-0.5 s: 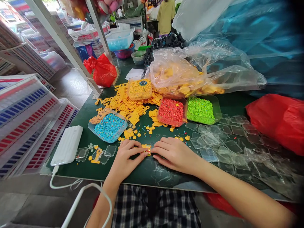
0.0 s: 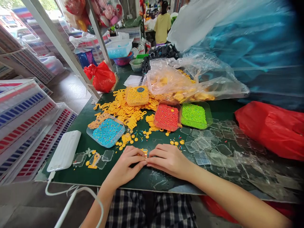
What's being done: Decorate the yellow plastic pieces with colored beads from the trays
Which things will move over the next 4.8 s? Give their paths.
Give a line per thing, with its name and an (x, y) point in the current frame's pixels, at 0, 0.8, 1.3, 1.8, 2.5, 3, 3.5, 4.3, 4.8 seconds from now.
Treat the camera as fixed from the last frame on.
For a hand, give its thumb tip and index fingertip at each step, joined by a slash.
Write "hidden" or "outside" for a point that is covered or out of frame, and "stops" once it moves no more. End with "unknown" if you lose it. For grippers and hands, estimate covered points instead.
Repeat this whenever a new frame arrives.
yellow plastic piece with ring: (144, 153) (145, 156) (146, 159) (139, 154) (140, 149) (140, 149) (140, 149) (140, 148) (134, 162)
clear plastic cover: hidden hidden hidden (140, 150) (141, 148) (141, 148) (141, 148) (141, 147) (137, 158)
left hand: (147, 159)/(148, 163) (212, 152)/(212, 141) (173, 120)/(173, 119) (134, 150)/(139, 149) (139, 154)/(143, 144) (139, 155)/(141, 143) (140, 155)/(142, 143) (141, 153)/(142, 142) (136, 152)/(142, 148)
right hand: (148, 164)/(147, 161) (156, 179)/(148, 167) (159, 157)/(154, 153) (142, 159)/(144, 149) (142, 154)/(143, 144) (142, 155)/(143, 143) (143, 154)/(143, 144) (142, 156)/(144, 147) (140, 148)/(142, 151)

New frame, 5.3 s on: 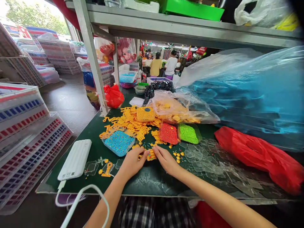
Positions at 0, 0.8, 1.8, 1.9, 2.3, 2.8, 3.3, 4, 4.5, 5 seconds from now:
left hand: (149, 150)/(144, 160) (149, 151)/(149, 153) (153, 128)/(153, 126) unknown
right hand: (152, 147)/(153, 156) (184, 94)/(185, 103) (153, 146)/(154, 148) (155, 155)/(156, 158) (154, 160)/(155, 158) (155, 165)/(160, 155) (159, 162)/(160, 158) stops

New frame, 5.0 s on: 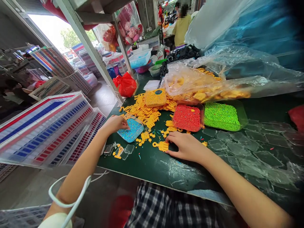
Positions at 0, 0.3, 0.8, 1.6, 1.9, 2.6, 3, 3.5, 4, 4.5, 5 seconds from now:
left hand: (130, 127)/(127, 128) (152, 128)/(150, 131) (167, 141)/(166, 142) (165, 140)/(167, 140) (163, 144)/(166, 139) (161, 122)/(162, 121) (160, 98)/(156, 99) (162, 97)/(159, 96) (167, 139)/(166, 141) (167, 144)/(168, 145) (160, 138)/(163, 138)

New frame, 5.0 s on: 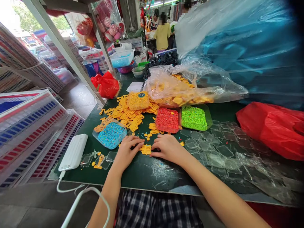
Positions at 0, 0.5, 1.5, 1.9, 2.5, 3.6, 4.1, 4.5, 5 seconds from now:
left hand: (144, 143)/(146, 142) (147, 145)/(147, 144) (139, 98)/(137, 100) (151, 147)/(150, 148) (141, 101)/(139, 104) (175, 118)/(173, 118) (150, 147)/(150, 147) (150, 149)/(151, 147) (146, 143)/(146, 143)
right hand: (150, 156)/(153, 152) (149, 156)/(153, 150) (148, 156)/(150, 146) (148, 155)/(150, 147) (148, 156)/(151, 147) (148, 153)/(150, 144) (148, 156)/(152, 148) stops

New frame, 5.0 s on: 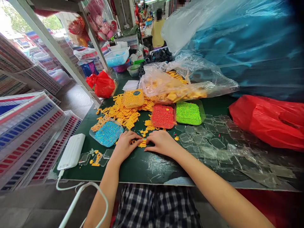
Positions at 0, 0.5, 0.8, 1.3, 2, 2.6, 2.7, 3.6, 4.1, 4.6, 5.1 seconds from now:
left hand: (142, 140)/(142, 140) (144, 141)/(142, 143) (146, 137)/(145, 139) (170, 120)/(169, 120) (162, 115)/(158, 117) (157, 122)/(153, 123) (152, 128)/(151, 129) (142, 141)/(143, 141) (139, 140)/(140, 141) (139, 142)/(140, 143) (128, 144)/(130, 146)
right hand: (144, 151)/(147, 145) (144, 151)/(147, 145) (144, 151)/(148, 144) (144, 146)/(150, 144) (154, 139)/(157, 139) (192, 109)/(189, 109) (189, 110)/(188, 110) (181, 111)/(184, 112) (142, 148)/(143, 148) (142, 148)/(141, 147) (142, 147)/(141, 145)

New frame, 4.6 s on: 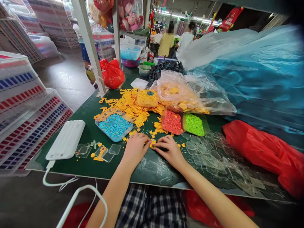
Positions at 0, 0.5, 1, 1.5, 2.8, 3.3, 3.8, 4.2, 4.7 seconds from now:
clear plastic cover: hidden hidden hidden hidden hidden hidden hidden (180, 123) (156, 134)
left hand: (150, 142)/(150, 143) (141, 141)/(142, 144) (133, 150)/(135, 152) (130, 152)/(132, 153) (185, 109)/(185, 108) (194, 114)/(196, 116) (196, 149)/(192, 145) (178, 124)/(178, 123) (155, 141)/(155, 142)
right hand: (153, 148)/(151, 147) (154, 146)/(151, 144) (156, 147)/(153, 145) (157, 146)/(154, 145) (172, 141)/(172, 141) (199, 121)/(196, 120) (199, 122)/(195, 124) (188, 123)/(176, 120) (155, 136)/(153, 132)

